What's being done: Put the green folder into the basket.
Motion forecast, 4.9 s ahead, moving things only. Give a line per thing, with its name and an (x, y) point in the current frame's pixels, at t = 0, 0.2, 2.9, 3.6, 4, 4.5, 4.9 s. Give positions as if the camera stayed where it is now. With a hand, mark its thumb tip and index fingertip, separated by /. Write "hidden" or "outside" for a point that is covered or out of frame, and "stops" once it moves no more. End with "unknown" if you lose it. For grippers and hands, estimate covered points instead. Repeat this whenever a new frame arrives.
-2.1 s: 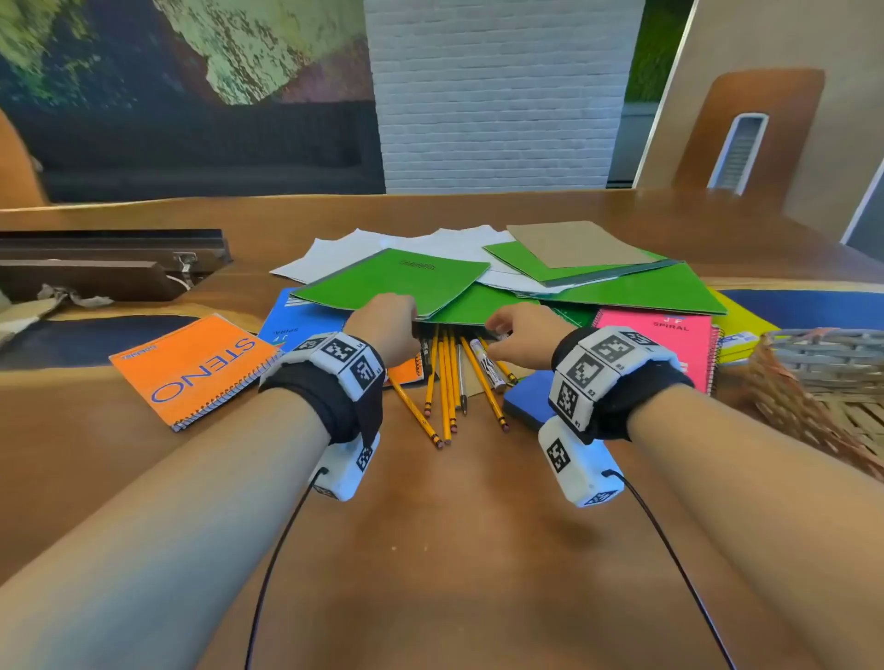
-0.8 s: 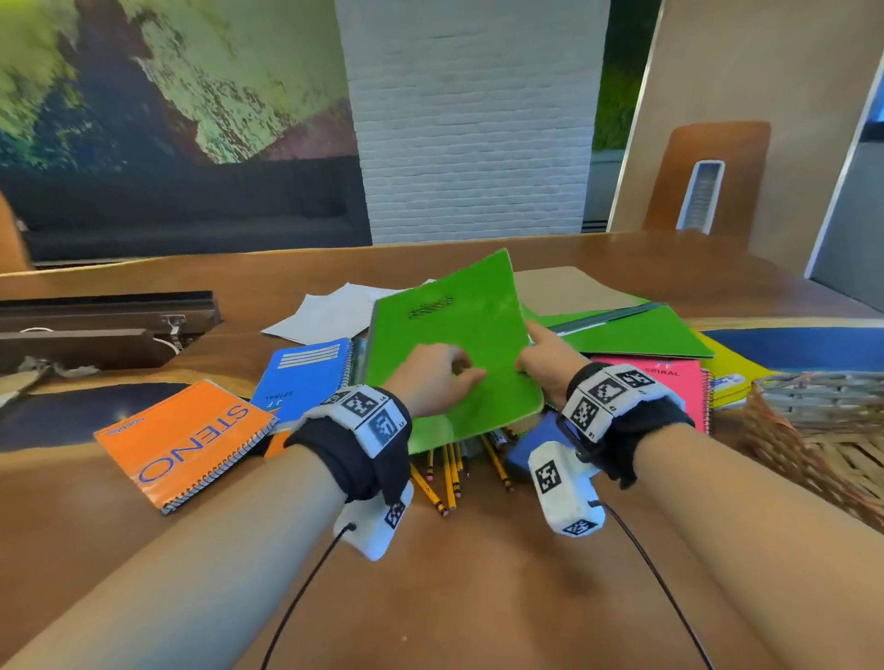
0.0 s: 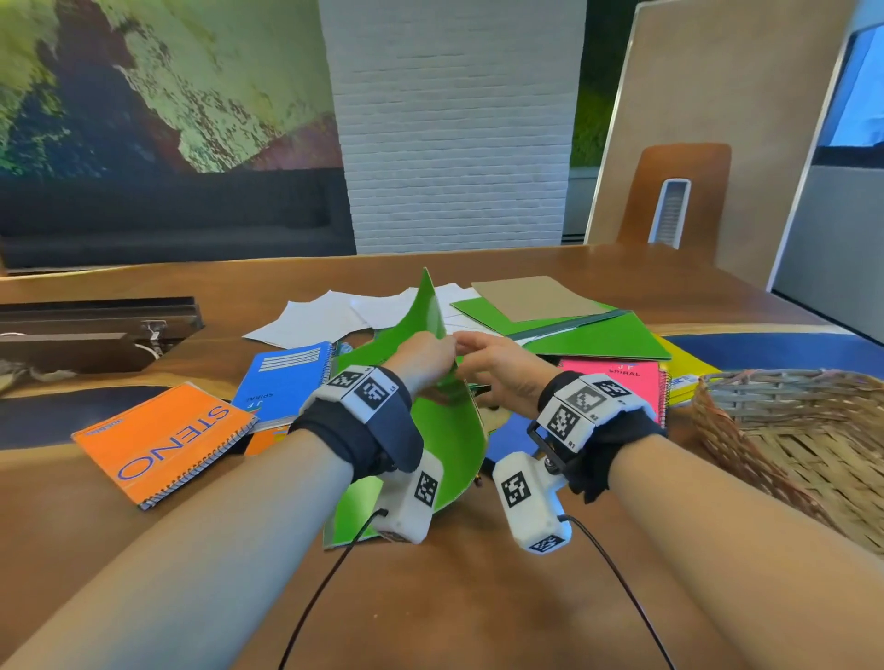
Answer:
light green folder with grey spine: (421, 407) (422, 416) (681, 224) outside outside outside outside
left hand: (455, 344)/(456, 359) (450, 358)/(450, 379) (550, 208)/(561, 232) (874, 156)/(870, 151) outside (854, 327)/(792, 291) (871, 358)/(837, 328)
right hand: (461, 380)/(435, 351) (451, 367)/(429, 362) outside/(815, 250) outside outside outside outside

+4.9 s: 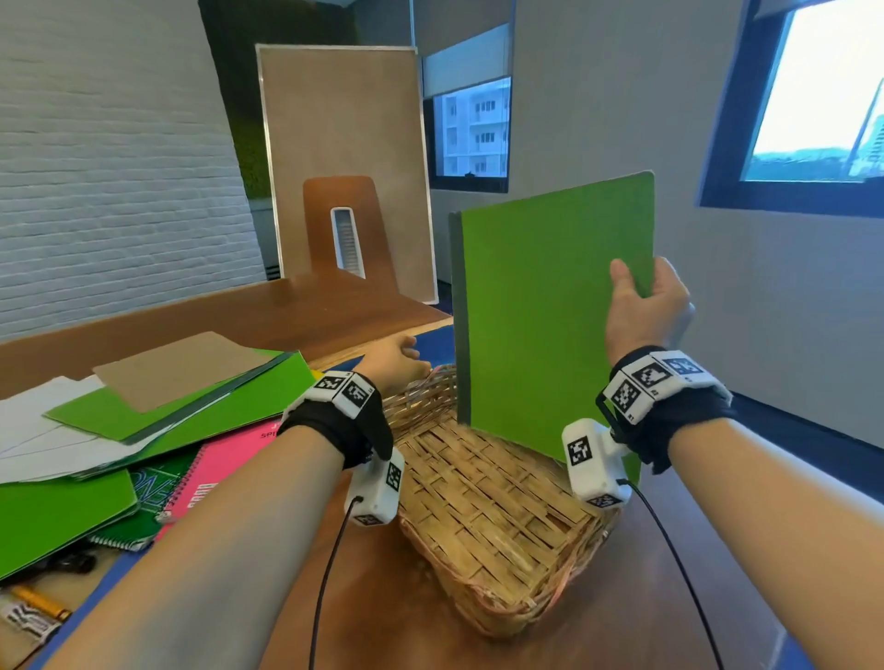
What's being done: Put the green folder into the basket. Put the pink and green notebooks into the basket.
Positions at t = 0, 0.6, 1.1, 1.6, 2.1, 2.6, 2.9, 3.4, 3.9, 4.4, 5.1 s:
light green folder with grey spine: (550, 318) (554, 335) (556, 343) (558, 345) (552, 347) (473, 379) stops
green folder with grey spine: (55, 515) (55, 515) (55, 515) (55, 515) (55, 515) (55, 515) (55, 515) (55, 515) (55, 515) outside hidden
dark green steno notebook: (149, 500) (149, 500) (149, 500) (149, 500) (149, 500) (149, 500) (149, 500) (149, 500) (149, 500) (149, 500) outside
pink spiral notebook: (221, 467) (221, 467) (221, 467) (221, 467) (221, 467) (221, 467) (221, 467) (218, 475) (195, 479) (164, 465) (4, 410)
pink spiral notebook: (265, 522) (265, 522) (265, 522) (265, 522) (265, 522) (265, 522) (265, 522) (265, 522) (230, 530) (198, 509) (128, 418)
left hand: (431, 362)/(413, 339) (414, 401)/(394, 385) (353, 414)/(342, 413) (336, 418)/(336, 426) (325, 403)/(317, 406) (140, 462)/(143, 474) (59, 518)/(54, 536) (173, 520)/(147, 544) (122, 526)/(105, 539) outside outside
right hand: (623, 257)/(622, 275) (603, 320)/(629, 309) (604, 350)/(638, 337) (604, 346)/(649, 336) (603, 298)/(643, 245) (316, 358)/(310, 326) (238, 454)/(253, 461) (274, 486)/(290, 477) (249, 474)/(288, 459) (242, 440)/(250, 446) (188, 383)/(191, 360)

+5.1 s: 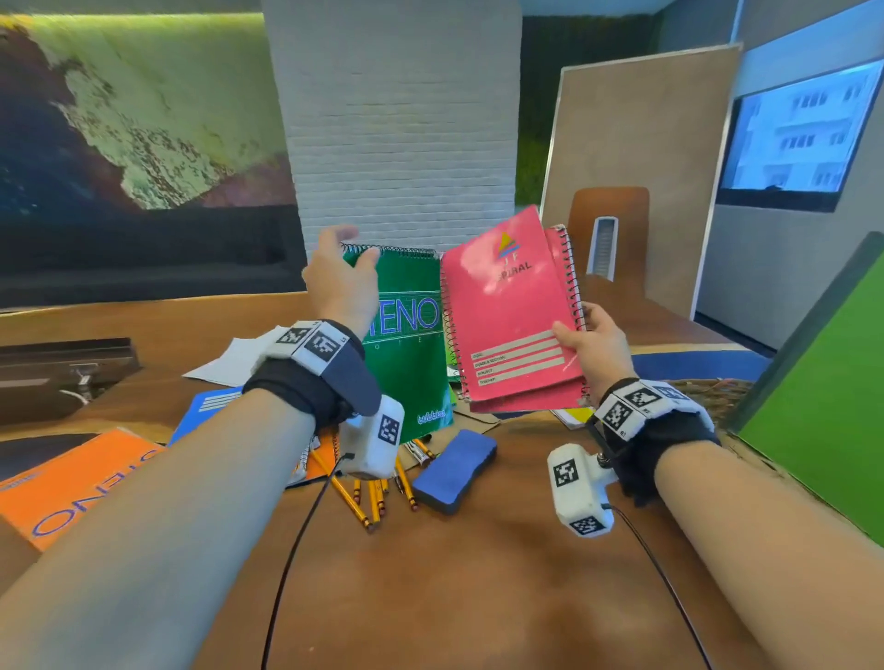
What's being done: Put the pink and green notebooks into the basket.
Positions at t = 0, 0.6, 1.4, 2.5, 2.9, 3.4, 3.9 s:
dark green steno notebook: (403, 345) (427, 407) (415, 459) (441, 347) (461, 378) (466, 378) (536, 322)
pink spiral notebook: (508, 307) (469, 338) (456, 411) (554, 565) stops
pink spiral notebook: (552, 332) (477, 274) (507, 377) (491, 439) stops
left hand: (368, 244)/(356, 231) (391, 287)/(388, 285) (408, 426)/(410, 394) (405, 333)/(403, 309) (444, 312)/(417, 300) (449, 305)/(435, 297) (483, 238)/(467, 224)
right hand: (552, 326)/(558, 311) (524, 339)/(528, 327) (516, 401)/(519, 399) (487, 355)/(482, 338) (470, 332)/(492, 311) (476, 318)/(481, 300) (574, 346)/(565, 319)

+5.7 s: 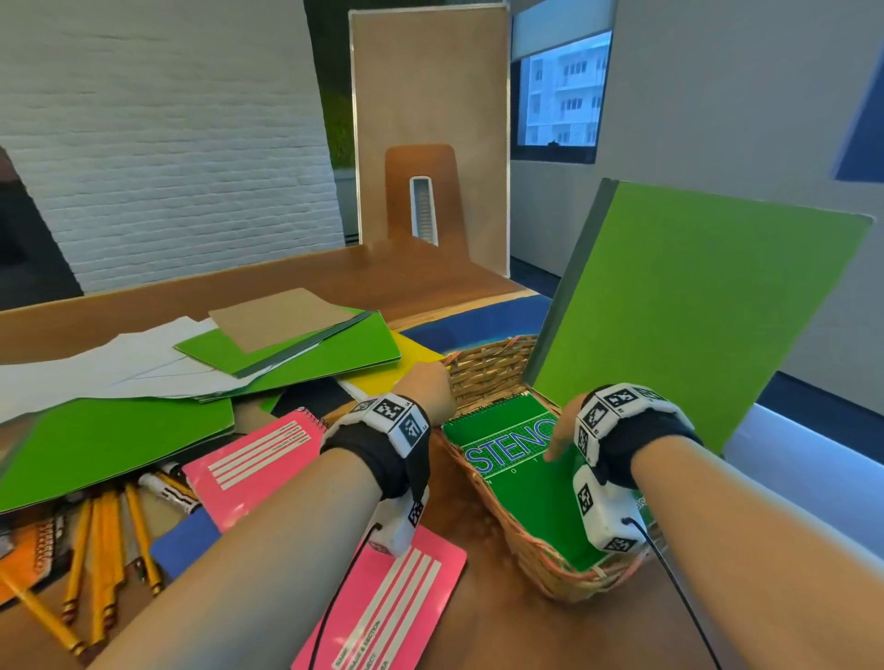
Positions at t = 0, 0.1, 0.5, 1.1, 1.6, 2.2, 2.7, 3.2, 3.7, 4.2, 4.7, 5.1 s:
pink spiral notebook: (387, 601) (387, 601) (387, 601) (387, 601) (344, 577) (233, 430) (218, 437) (188, 472) (153, 427) (146, 400) (333, 342) (495, 374)
pink spiral notebook: (262, 467) (262, 467) (262, 467) (262, 467) (262, 467) (262, 467) (284, 538) (290, 481) (226, 541) (168, 549) stops
left hand: (443, 402)/(445, 407) (449, 400)/(449, 405) (400, 360)/(411, 363) (251, 479)/(233, 489) (244, 548)/(212, 523) (181, 427)/(181, 416) (146, 410)/(152, 407) (118, 412)/(126, 422) (48, 397)/(56, 418) (18, 380)/(30, 383) (241, 335)/(254, 328) (429, 379)/(392, 333)

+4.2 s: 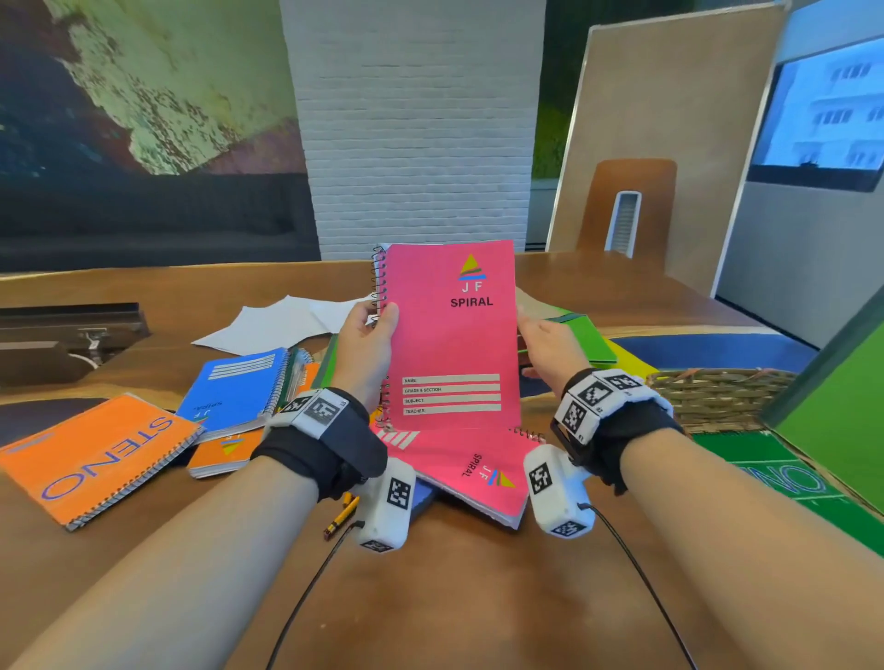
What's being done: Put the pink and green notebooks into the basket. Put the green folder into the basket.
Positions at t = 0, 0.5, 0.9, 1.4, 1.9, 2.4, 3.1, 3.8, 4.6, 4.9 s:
green folder with grey spine: (327, 362) (327, 362) (327, 362) (327, 362) (327, 362) (327, 362) (327, 362) (389, 357) (362, 348) (356, 353)
pink spiral notebook: (450, 337) (594, 326) (750, 399) (802, 507) (792, 534) (778, 468) stops
left hand: (393, 302)/(398, 306) (530, 303)/(541, 300) (687, 382)/(647, 331) (728, 438)/(714, 415) (716, 476)/(686, 451) (703, 422)/(686, 417) (426, 376)/(427, 383) (335, 366)/(309, 374) (282, 344)/(285, 340) (261, 365)/(270, 354)
right hand: (513, 302)/(503, 343) (663, 334)/(657, 317) (857, 388)/(838, 367) outside (839, 526)/(881, 533) (752, 432)/(756, 429) (540, 388)/(528, 394) (448, 374)/(471, 387) (460, 365)/(469, 375) (463, 373)/(465, 382)

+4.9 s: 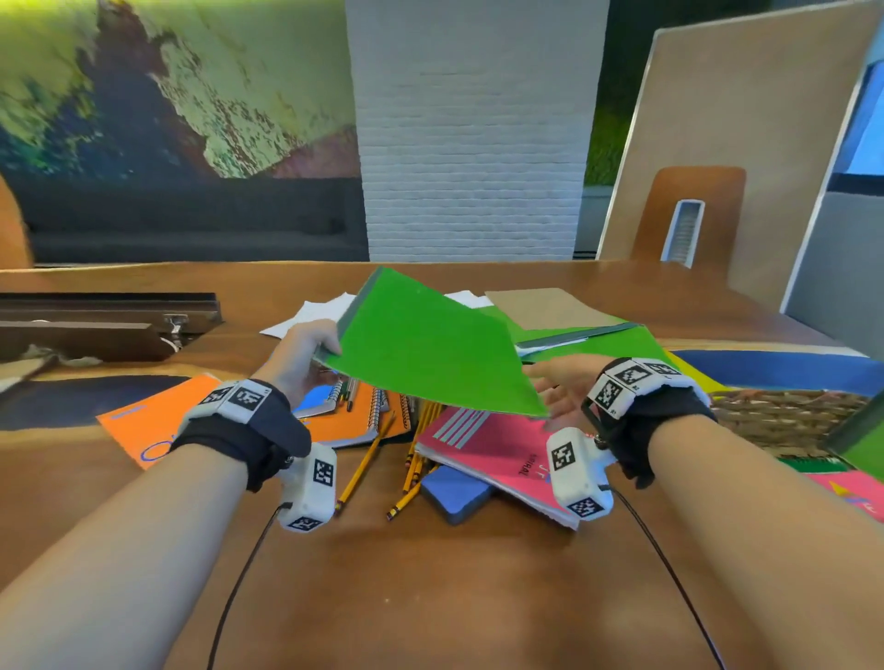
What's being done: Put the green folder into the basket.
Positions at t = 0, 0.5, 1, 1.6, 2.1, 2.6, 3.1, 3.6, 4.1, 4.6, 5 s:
green folder with grey spine: (431, 345) (487, 305) (495, 300) (486, 312) (485, 318) (492, 318) (584, 246) (821, 238) outside outside outside
left hand: (340, 352)/(346, 343) (434, 341)/(389, 324) (555, 267)/(526, 277) (516, 266)/(528, 284) (505, 275)/(521, 282) (514, 282)/(526, 305) (620, 266)/(623, 224) (751, 302)/(732, 261) outside/(832, 263) outside outside
right hand: (525, 373)/(525, 383) (573, 344)/(563, 317) (514, 336)/(496, 273) (500, 312)/(499, 251) (503, 319)/(495, 254) (510, 332)/(506, 256) (626, 273)/(603, 222) outside outside outside outside

